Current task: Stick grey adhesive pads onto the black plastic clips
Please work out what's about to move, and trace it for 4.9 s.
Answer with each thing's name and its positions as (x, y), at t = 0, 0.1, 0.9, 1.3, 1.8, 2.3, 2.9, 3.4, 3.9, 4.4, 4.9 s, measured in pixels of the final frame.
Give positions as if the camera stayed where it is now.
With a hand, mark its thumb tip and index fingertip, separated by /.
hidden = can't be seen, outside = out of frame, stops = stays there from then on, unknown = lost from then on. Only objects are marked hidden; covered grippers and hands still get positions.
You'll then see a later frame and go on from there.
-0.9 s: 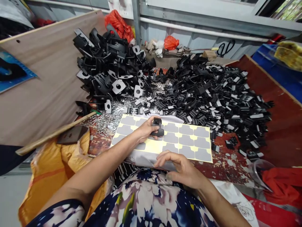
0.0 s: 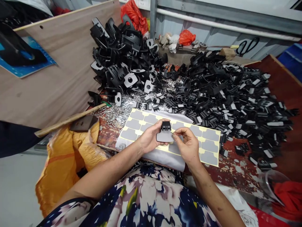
black plastic clip: (165, 132) (165, 132) (164, 132) (166, 130) (143, 122) (137, 58) hidden hidden hidden hidden hidden
black plastic clip: hidden hidden hidden hidden hidden hidden (155, 121) (154, 121) (165, 129) (163, 129) (163, 131)
grey adhesive pad: (165, 137) (165, 137) (165, 138) (165, 137) (145, 128) (139, 60) hidden hidden hidden hidden hidden
grey adhesive pad: hidden hidden hidden hidden (163, 131) (163, 131) (165, 133) (175, 139) (166, 134) (163, 134) (163, 135)
left hand: (164, 121)/(170, 121) (164, 121)/(169, 121) (170, 135)/(166, 122) (169, 131)/(168, 127) (147, 122)/(144, 119) (131, 73)/(133, 63) (160, 124)/(157, 113) (159, 122)/(156, 113) (162, 119)/(167, 120) (159, 119)/(164, 119) (159, 122)/(163, 120)
right hand: (174, 134)/(175, 133) (174, 134)/(175, 133) (173, 136)/(171, 131) (174, 134)/(171, 132) (161, 143)/(159, 142) (203, 110)/(194, 103) (174, 139)/(168, 134) (184, 136)/(188, 133) (175, 132)/(176, 133) (172, 131)/(174, 131) (172, 133)/(173, 134)

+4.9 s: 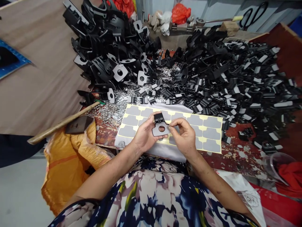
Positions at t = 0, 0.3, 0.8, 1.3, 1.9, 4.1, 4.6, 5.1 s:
black plastic clip: (160, 125) (159, 123) (160, 136) hidden hidden hidden hidden hidden
black plastic clip: hidden hidden hidden hidden (149, 113) (153, 118) hidden hidden
grey adhesive pad: (161, 129) (160, 131) (159, 142) hidden hidden hidden hidden hidden
grey adhesive pad: (164, 115) (164, 115) (164, 115) (164, 115) (164, 116) (151, 124) hidden hidden
grey adhesive pad: (177, 141) (177, 141) (177, 141) (177, 141) (177, 141) (177, 141) (177, 141) (159, 138)
left hand: (155, 116)/(160, 114) (166, 126)/(158, 116) (161, 143)/(163, 123) (150, 91)/(149, 83) (151, 113)/(149, 104) (157, 115)/(162, 106) (156, 95)/(159, 92) (153, 114)/(153, 103)
right hand: (170, 126)/(171, 127) (168, 128)/(166, 127) (167, 131)/(164, 123) (186, 70)/(184, 74) (174, 121)/(168, 117) (188, 98)/(185, 97) (205, 73)/(200, 73) (156, 139)/(148, 136)

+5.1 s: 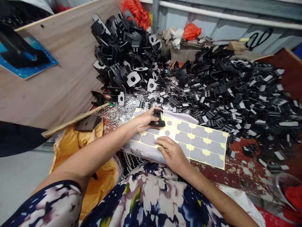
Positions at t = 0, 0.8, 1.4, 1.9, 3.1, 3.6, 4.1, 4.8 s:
black plastic clip: (158, 119) (164, 129) (164, 129) (164, 130) hidden hidden hidden hidden
black plastic clip: hidden hidden hidden hidden (178, 128) (157, 127) (159, 126) (167, 133)
grey adhesive pad: (163, 144) (165, 134) (164, 133) (163, 139) hidden hidden hidden hidden
grey adhesive pad: (183, 137) hidden hidden hidden hidden (166, 136) (172, 146) (167, 138)
left hand: (160, 120)/(161, 110) (162, 117)/(168, 118) (164, 121)/(168, 118) (172, 131)/(167, 121) (178, 136)/(179, 117) (162, 127)/(158, 119) (162, 124)/(159, 116) (164, 123)/(169, 122)
right hand: (161, 145)/(154, 141) (173, 131)/(176, 126) (172, 132)/(173, 128) (171, 134)/(172, 125) (186, 125)/(184, 125) (174, 144)/(171, 141) (180, 141)/(184, 139) (176, 135)/(177, 133)

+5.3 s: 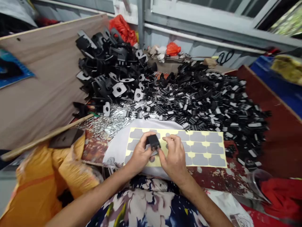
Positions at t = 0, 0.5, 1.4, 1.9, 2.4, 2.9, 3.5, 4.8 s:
black plastic clip: (153, 144) (130, 60) hidden hidden hidden hidden hidden hidden
black plastic clip: hidden hidden (150, 128) (141, 128) (149, 134) (150, 136) (149, 136) (149, 138)
grey adhesive pad: (154, 152) (131, 63) hidden hidden hidden hidden hidden hidden
grey adhesive pad: (155, 133) (155, 133) (155, 133) (152, 141) (154, 140) (151, 140) (150, 140) (151, 146)
left hand: (159, 145)/(155, 134) (126, 76)/(125, 65) (154, 127)/(152, 117) (145, 128)/(141, 120) (147, 126)/(151, 123) (147, 127)/(152, 124) (146, 127)/(151, 124) (155, 137)/(150, 130)
right hand: (161, 146)/(164, 138) (172, 109)/(169, 109) (167, 132)/(160, 130) (162, 149)/(159, 148) (162, 137)/(166, 132) (159, 136)/(162, 133) (158, 137)/(162, 134) (156, 141)/(156, 136)

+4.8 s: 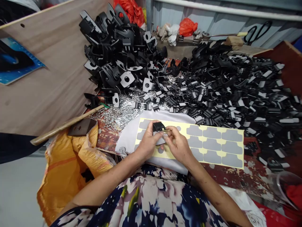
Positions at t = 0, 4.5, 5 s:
right hand: (166, 135)/(166, 130) (174, 63)/(175, 60) (173, 72)/(173, 70)

